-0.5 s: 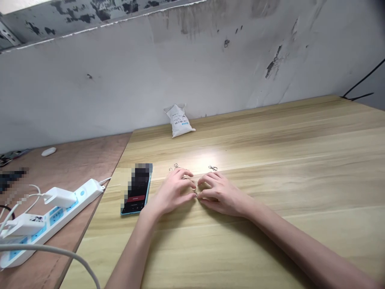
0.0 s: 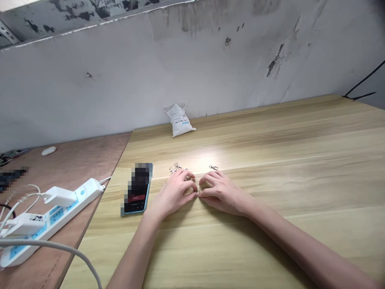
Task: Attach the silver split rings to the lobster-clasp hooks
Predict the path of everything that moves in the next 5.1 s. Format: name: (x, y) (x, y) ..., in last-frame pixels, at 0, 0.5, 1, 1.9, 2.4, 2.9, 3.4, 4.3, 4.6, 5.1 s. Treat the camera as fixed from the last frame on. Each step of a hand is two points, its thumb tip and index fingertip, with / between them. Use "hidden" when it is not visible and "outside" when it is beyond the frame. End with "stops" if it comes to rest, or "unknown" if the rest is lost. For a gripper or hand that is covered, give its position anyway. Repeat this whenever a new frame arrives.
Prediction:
left hand: (196, 192)/(196, 193) (197, 190)/(201, 190) (196, 190)/(196, 193) (195, 187)/(199, 189) (200, 189)/(201, 191) (199, 185)/(201, 187) (199, 186)/(201, 188) (203, 184)/(201, 186) (204, 184)/(200, 184) (205, 184)/(204, 184)
right hand: (202, 195)/(200, 199) (203, 196)/(202, 200) (204, 195)/(203, 199) (207, 186)/(206, 191) (207, 183)/(206, 188) (205, 186)/(197, 185) (204, 188)/(204, 198) (207, 182)/(205, 186) (207, 183)/(203, 185) (208, 182)/(202, 183)

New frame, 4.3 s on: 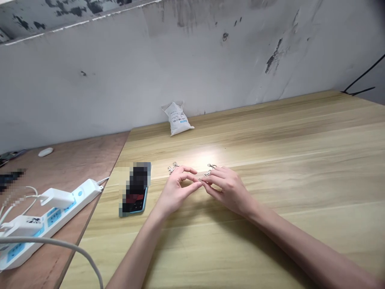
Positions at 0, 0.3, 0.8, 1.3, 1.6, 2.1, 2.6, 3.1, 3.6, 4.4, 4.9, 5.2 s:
left hand: (201, 183)/(199, 185) (202, 183)/(198, 183) (203, 183)/(202, 183) (203, 182)/(201, 184) (201, 181)/(204, 184) (198, 181)/(199, 186) (198, 183)/(199, 187) (199, 182)/(199, 184) (189, 187)/(190, 191) (192, 187)/(193, 188) (191, 188)/(190, 188) (190, 187)/(190, 187)
right hand: (205, 181)/(203, 185) (205, 182)/(202, 184) (206, 181)/(200, 182) (206, 183)/(203, 185) (206, 181)/(202, 182) (206, 182)/(203, 182) (203, 182)/(206, 187) (205, 183)/(206, 186) (204, 191)/(203, 195) (210, 179)/(209, 183) (214, 173)/(213, 175) (214, 173)/(212, 174)

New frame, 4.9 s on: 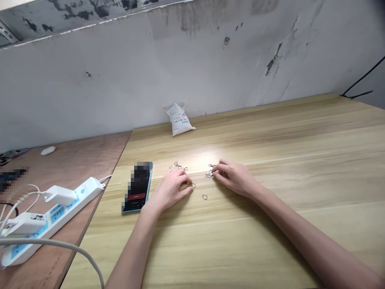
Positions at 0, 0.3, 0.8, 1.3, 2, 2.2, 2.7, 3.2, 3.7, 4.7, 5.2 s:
silver lobster-clasp hook: hidden hidden hidden (181, 178) (188, 186) (198, 187) (201, 190) (198, 184) (202, 179) hidden hidden
left hand: (192, 187)/(191, 187) (191, 187)/(191, 187) (191, 185)/(192, 187) (179, 182)/(179, 182) (184, 182)/(186, 185) (193, 187)/(195, 190) (195, 188)/(198, 191) (192, 180)/(194, 183) (194, 183)/(196, 185) (207, 216)/(212, 198) (175, 176)/(178, 169)
right hand: (215, 173)/(214, 175) (215, 173)/(213, 174) (212, 174)/(209, 174) (218, 165)/(215, 165) (209, 176)/(204, 174) (202, 189)/(195, 183) (203, 193)/(204, 194) (201, 184)/(200, 177) (208, 175)/(206, 179) (214, 172)/(212, 174) (214, 173)/(212, 175)

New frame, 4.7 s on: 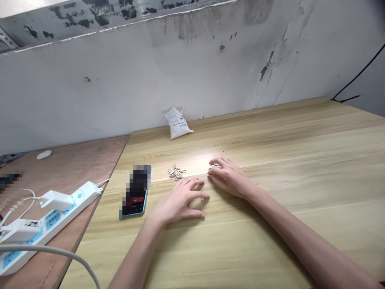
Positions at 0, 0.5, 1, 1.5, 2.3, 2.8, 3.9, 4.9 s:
silver lobster-clasp hook: hidden hidden hidden hidden (174, 169) (198, 182) stops
left hand: (205, 219)/(210, 201) (174, 179)/(176, 172) (178, 177)/(177, 176) (175, 175)/(177, 177) (173, 169)/(173, 172) (197, 183)/(197, 185) (200, 187)/(201, 189) (197, 183)/(200, 186)
right hand: (212, 174)/(210, 176) (211, 176)/(210, 177) (211, 176)/(208, 179) (211, 174)/(208, 177) (209, 176)/(207, 179) (199, 185)/(199, 188) (202, 182)/(202, 185) (203, 184)/(199, 187)

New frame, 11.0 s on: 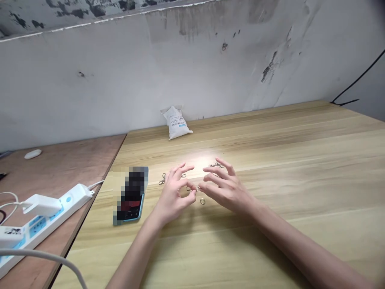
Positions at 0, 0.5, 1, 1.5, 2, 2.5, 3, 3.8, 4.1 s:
silver lobster-clasp hook with ring: hidden hidden hidden hidden (179, 176) (200, 187) (204, 186) (206, 191) (199, 187)
left hand: (192, 191)/(195, 195) (190, 191)/(192, 194) (190, 192)/(190, 195) (177, 180)/(181, 175) (176, 177)/(178, 178) (198, 185)/(201, 189) (197, 187)/(203, 185) (199, 193)/(205, 196) (193, 185)/(196, 188)
right hand: (206, 186)/(201, 189) (208, 182)/(202, 186) (209, 181)/(204, 184) (209, 182)/(203, 181) (207, 185)/(204, 184) (201, 188)/(196, 186) (205, 189)/(209, 203) (205, 189)/(212, 203) (203, 191)/(203, 193)

